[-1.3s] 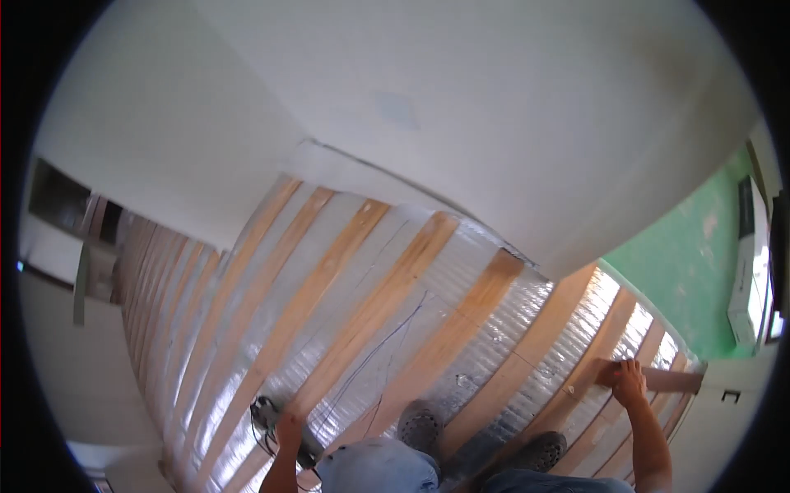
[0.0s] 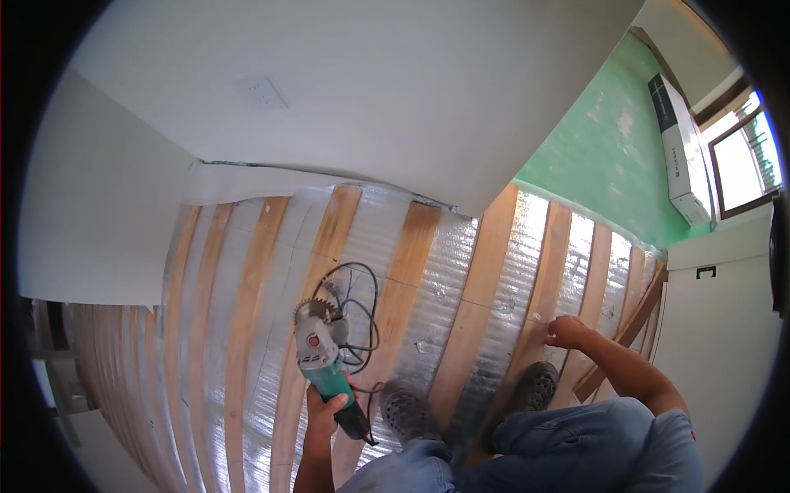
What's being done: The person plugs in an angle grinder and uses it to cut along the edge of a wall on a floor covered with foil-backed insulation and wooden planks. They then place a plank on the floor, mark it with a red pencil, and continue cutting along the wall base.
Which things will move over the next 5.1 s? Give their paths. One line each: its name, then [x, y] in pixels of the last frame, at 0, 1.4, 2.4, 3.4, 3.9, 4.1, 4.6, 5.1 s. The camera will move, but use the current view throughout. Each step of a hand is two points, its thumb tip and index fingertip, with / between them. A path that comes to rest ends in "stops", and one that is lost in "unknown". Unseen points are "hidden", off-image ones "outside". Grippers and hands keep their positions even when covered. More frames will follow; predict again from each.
green angle grinder: [327, 372] [579, 297] [523, 298] [519, 293] stops
black power plug on cord: hidden [384, 256] [356, 267] [209, 154] [245, 105] [247, 103] [246, 101] [262, 93]
left hand: [344, 398]/[344, 376] [275, 427]/[280, 431] [335, 281]/[332, 277] [206, 168]/[213, 175] [235, 116]/[248, 126] [236, 113]/[249, 122] [230, 112]/[240, 123] [226, 135]/[229, 142]
right hand: [545, 340]/[549, 335] [569, 297]/[568, 295] [516, 315]/[523, 289] [514, 312]/[524, 290] [510, 315]/[525, 292] [510, 315]/[524, 293] stops

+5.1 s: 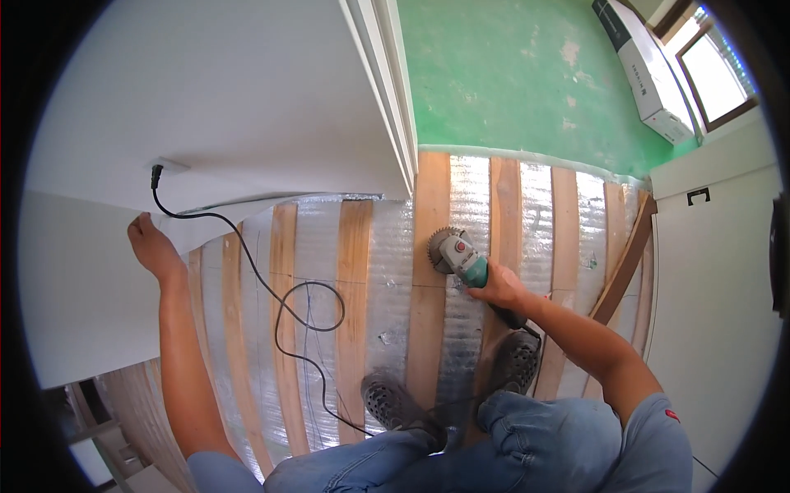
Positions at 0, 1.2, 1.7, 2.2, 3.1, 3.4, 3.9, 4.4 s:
green angle grinder: [473, 270] [430, 271] [431, 268] [423, 258] [422, 250] stops
left hand: [151, 212]/[158, 214] [407, 269]/[437, 257] [405, 260]/[440, 254] [438, 256]/[435, 254] [438, 250]/[433, 248] stops
right hand: [469, 290]/[482, 267] [438, 315]/[446, 301] [435, 310]/[444, 291] [431, 301]/[439, 286] [425, 294]/[437, 283] stops

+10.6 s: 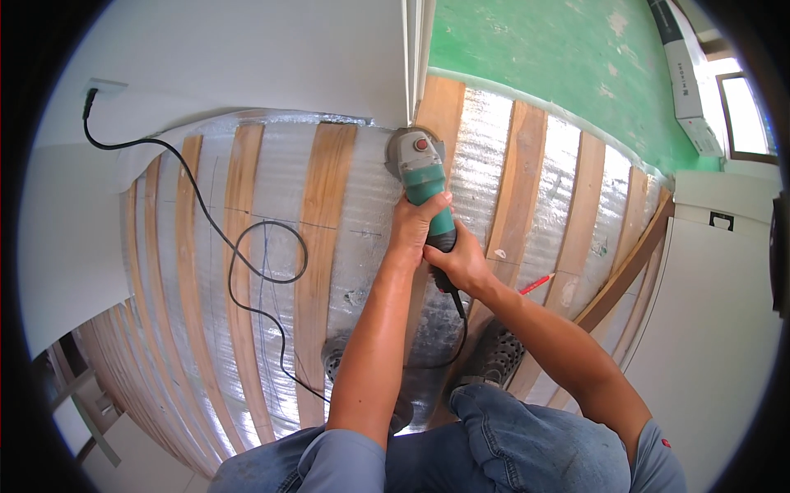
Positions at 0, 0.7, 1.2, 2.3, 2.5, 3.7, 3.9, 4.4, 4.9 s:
green angle grinder: [425, 190] [427, 189] [422, 189] [417, 188] [417, 186] [411, 185] [411, 185] [408, 183] [403, 183]
left hand: [448, 194]/[443, 192] [448, 192]/[442, 190] [445, 191]/[439, 189] [441, 189]/[432, 184] [440, 188]/[431, 183] [433, 186]/[426, 184] [432, 185]/[425, 183] [430, 184]/[424, 184] [424, 184]/[421, 185]

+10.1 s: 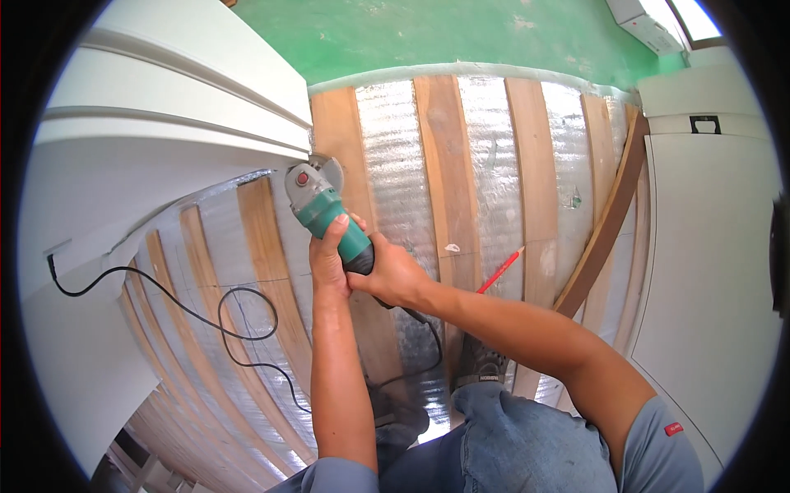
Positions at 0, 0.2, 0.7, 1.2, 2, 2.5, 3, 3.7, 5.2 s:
green angle grinder: [325, 217] [326, 217] [325, 217] [325, 216] [328, 217] [329, 216] [332, 212] [342, 206] [331, 211]
left hand: [344, 217]/[348, 214] [344, 218]/[348, 215] [344, 218]/[348, 215] [345, 218]/[347, 213] [347, 217]/[350, 214] [347, 217]/[350, 211] [346, 213]/[352, 211] [355, 205]/[355, 201] [340, 213]/[344, 206]
right hand: [349, 279]/[372, 253] [350, 280]/[372, 253] [349, 279]/[370, 254] [350, 278]/[372, 252] [350, 279]/[370, 250] [352, 275]/[368, 242] [355, 269]/[370, 244] [357, 263]/[372, 242] [346, 266]/[366, 238]

